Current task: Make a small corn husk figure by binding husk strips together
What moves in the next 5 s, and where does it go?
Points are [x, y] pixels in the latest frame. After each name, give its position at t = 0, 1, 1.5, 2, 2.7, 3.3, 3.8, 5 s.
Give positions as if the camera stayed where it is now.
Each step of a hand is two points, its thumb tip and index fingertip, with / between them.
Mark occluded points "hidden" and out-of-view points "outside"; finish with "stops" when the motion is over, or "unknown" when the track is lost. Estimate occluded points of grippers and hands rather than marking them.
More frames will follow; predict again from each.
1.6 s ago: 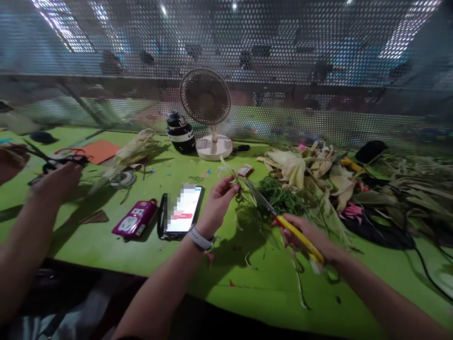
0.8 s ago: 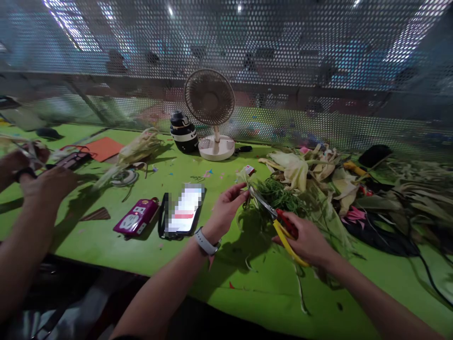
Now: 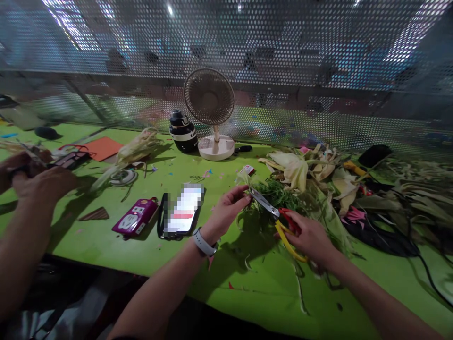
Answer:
scissors with red and yellow handles: [281, 219] [287, 230] [288, 227] [288, 226] [290, 226] [279, 238] stops
pale corn husk figure: [248, 187] [252, 188] [254, 183] [252, 186] [252, 184] [244, 184] [252, 171] [254, 186]
left hand: [252, 198]/[251, 188] [252, 197]/[251, 185] [252, 198]/[251, 184] [254, 199]/[246, 175] [253, 204]/[246, 181] [243, 190]/[235, 178] [247, 198]/[242, 189] [259, 198]/[261, 205]
right hand: [277, 231]/[279, 214] [290, 238]/[283, 245] [296, 226]/[282, 247] [295, 221]/[282, 248] [299, 223]/[287, 255] [289, 240]/[283, 234] [241, 167]/[248, 172] [289, 135]/[285, 142]

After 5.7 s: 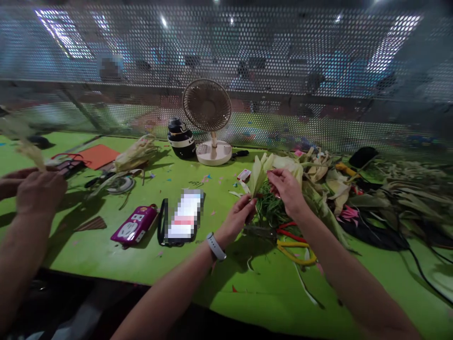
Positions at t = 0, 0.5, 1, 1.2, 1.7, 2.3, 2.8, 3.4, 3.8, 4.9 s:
left hand: [258, 200]/[262, 200] [261, 204]/[263, 208] [255, 203]/[259, 205] [255, 201]/[260, 204] [252, 200]/[257, 207] [254, 203]/[256, 216] [247, 195]/[252, 203] [250, 197]/[251, 210] [249, 195]/[257, 206] [248, 197]/[252, 189]
right hand: [267, 173]/[271, 176] [265, 177]/[268, 176] [255, 201]/[251, 200] [260, 195]/[255, 190] [253, 189]/[253, 190] [255, 187]/[266, 175] [254, 188]/[257, 193] [250, 192]/[255, 182] [251, 192]/[252, 189] [256, 182]/[261, 188]

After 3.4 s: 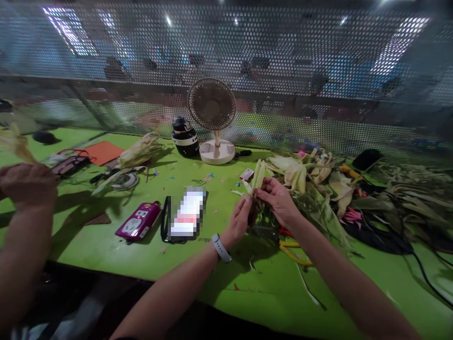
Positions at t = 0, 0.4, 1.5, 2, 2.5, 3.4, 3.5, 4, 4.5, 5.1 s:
pale corn husk figure: [253, 187] [254, 189] [255, 193] [256, 197] [259, 196] [256, 191] [255, 187] [251, 189] [250, 187] [247, 190]
left hand: [253, 197]/[254, 209] [253, 195]/[260, 205] [251, 197]/[255, 188] [263, 204]/[265, 197] [264, 205]/[264, 197] [258, 202]/[255, 213] [257, 201]/[254, 211] [252, 197]/[255, 203] [252, 197]/[251, 207] [251, 196]/[252, 205]
right hand: [254, 191]/[258, 182] [255, 191]/[255, 189] [260, 181]/[265, 187] [264, 191]/[263, 194] [264, 194]/[259, 194] [255, 174]/[254, 183] [256, 179]/[252, 184] [254, 185]/[250, 181] [250, 176]/[249, 180] [247, 181]/[251, 185]

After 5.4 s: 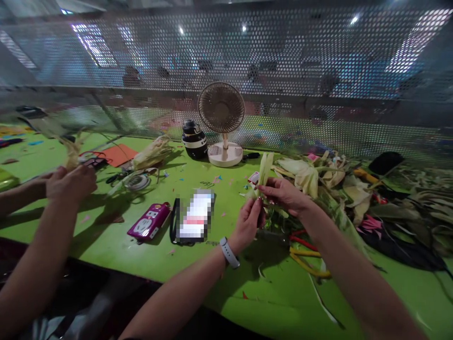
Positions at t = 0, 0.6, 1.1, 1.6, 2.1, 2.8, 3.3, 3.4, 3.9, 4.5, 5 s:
pale corn husk figure: [259, 189] [258, 189] [257, 186] [259, 195] [260, 199] [259, 198] [258, 196] [256, 194] [262, 191] stops
right hand: [257, 189]/[255, 187] [255, 188]/[254, 190] [254, 192]/[251, 189] [254, 187]/[262, 197] [253, 192]/[263, 199] [253, 192]/[257, 199] [255, 182]/[258, 199] [260, 175]/[258, 195] [260, 185]/[256, 180] [258, 184]/[259, 187] [261, 187]/[261, 188]

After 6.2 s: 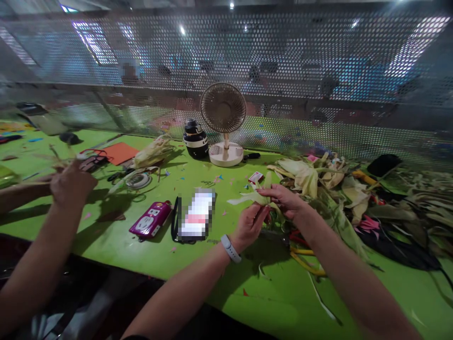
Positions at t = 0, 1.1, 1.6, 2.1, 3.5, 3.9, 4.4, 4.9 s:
pale corn husk figure: [261, 197] [257, 197] [256, 203] [256, 201] [248, 193] [252, 193] [248, 193] [252, 195]
left hand: [268, 208]/[269, 218] [260, 201]/[262, 201] [262, 204]/[262, 204] [259, 202]/[263, 196] [258, 201]/[260, 196] [256, 194]/[260, 199] [257, 208]/[258, 201] unknown
right hand: [255, 193]/[259, 194] [260, 203]/[267, 207] [256, 200]/[249, 201] unknown

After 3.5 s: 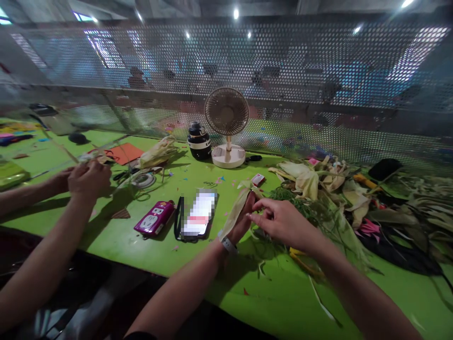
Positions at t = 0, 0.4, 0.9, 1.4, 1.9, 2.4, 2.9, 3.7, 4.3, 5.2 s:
pale corn husk figure: [250, 194] [255, 194] [250, 194] [254, 195] [258, 204] [255, 203] [259, 195] [262, 198] [261, 201] [257, 203]
right hand: [252, 212]/[255, 216] [265, 200]/[261, 200] [244, 214]/[239, 212] [232, 206]/[234, 212] [258, 228]/[259, 224] [255, 222]/[256, 227] [269, 199]/[273, 211] [268, 199]/[274, 209] [264, 194]/[267, 203] [255, 203]/[256, 215]

